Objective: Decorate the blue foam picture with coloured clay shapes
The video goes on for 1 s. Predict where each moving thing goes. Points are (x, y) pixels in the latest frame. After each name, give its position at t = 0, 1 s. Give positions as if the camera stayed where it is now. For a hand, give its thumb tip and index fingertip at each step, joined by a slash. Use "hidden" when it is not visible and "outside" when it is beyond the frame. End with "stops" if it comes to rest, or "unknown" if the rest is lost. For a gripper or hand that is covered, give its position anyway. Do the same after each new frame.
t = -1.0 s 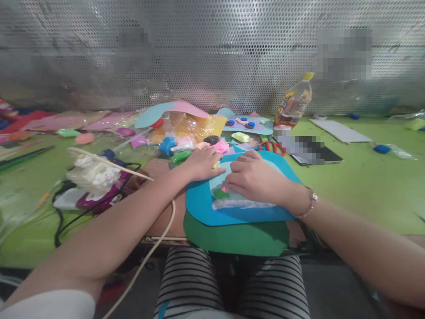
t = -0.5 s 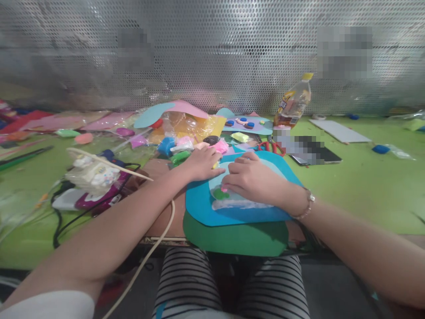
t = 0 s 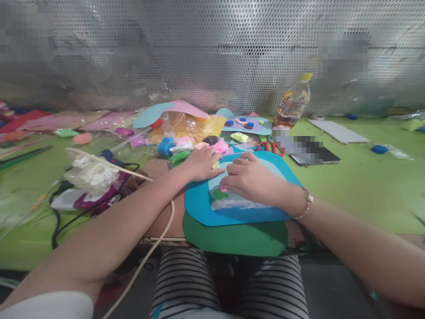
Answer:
right hand: (223, 187)/(228, 187) (228, 177)/(232, 180)

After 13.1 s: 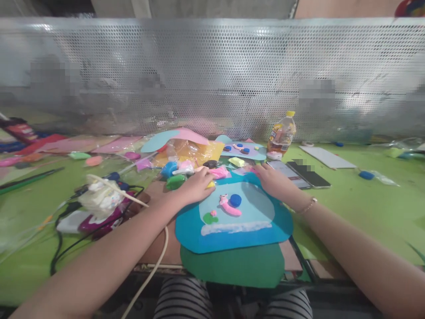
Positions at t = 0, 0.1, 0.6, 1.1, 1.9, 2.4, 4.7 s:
yellow clay packet: (211, 184) (211, 185) (210, 185) (211, 186) (211, 185) (212, 181) (155, 184)
green clay packet: (175, 182) (175, 182) (175, 182) (175, 182) (175, 182) (175, 182) (191, 176)
left hand: (214, 188)/(218, 181) (214, 189)/(218, 182) (215, 189)/(217, 185) (215, 189)/(216, 186) (214, 189)/(216, 184) (213, 188)/(215, 172) (184, 180)/(189, 172)
right hand: (259, 175)/(253, 172) (254, 177)/(243, 172) (228, 210)/(217, 213) (225, 215)/(214, 215) (231, 201)/(219, 201) (264, 178)/(247, 171) (261, 181)/(257, 172)

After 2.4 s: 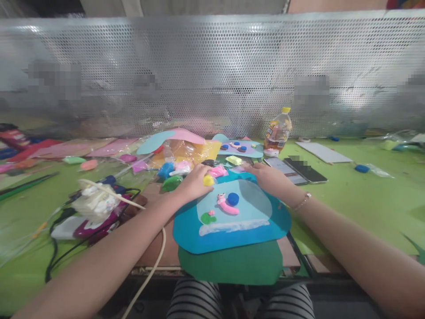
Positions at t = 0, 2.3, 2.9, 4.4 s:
blue foam picture with clay snail: (232, 212) (232, 212) (232, 212) (218, 223)
yellow clay packet: (209, 181) (151, 186) stops
green clay packet: (171, 183) (187, 176) (206, 184) (205, 179)
left hand: (210, 187)/(212, 171) (181, 181)/(186, 172) (201, 191)/(207, 187) (206, 186)/(208, 172)
right hand: (261, 176)/(245, 169) (259, 179)/(254, 169) (259, 180)/(251, 178) (224, 218)/(226, 214)

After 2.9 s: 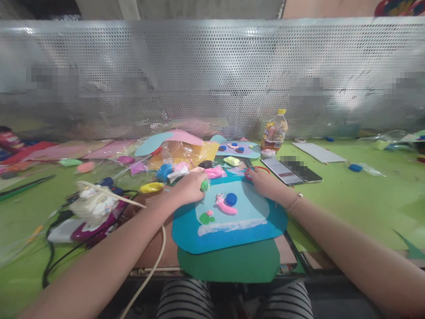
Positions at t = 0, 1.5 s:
blue foam picture with clay snail: (230, 213) (217, 224)
left hand: (200, 192)/(205, 188) (204, 187)/(206, 173)
right hand: (256, 180)/(248, 178) (222, 218)/(224, 215)

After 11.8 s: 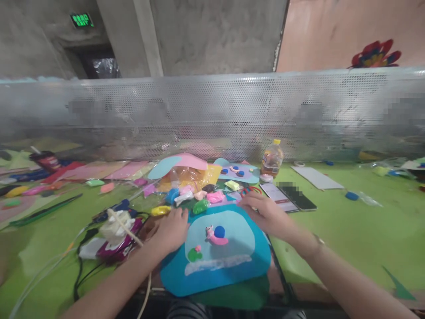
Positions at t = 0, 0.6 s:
left hand: (191, 222)/(190, 212) (180, 217)/(180, 214)

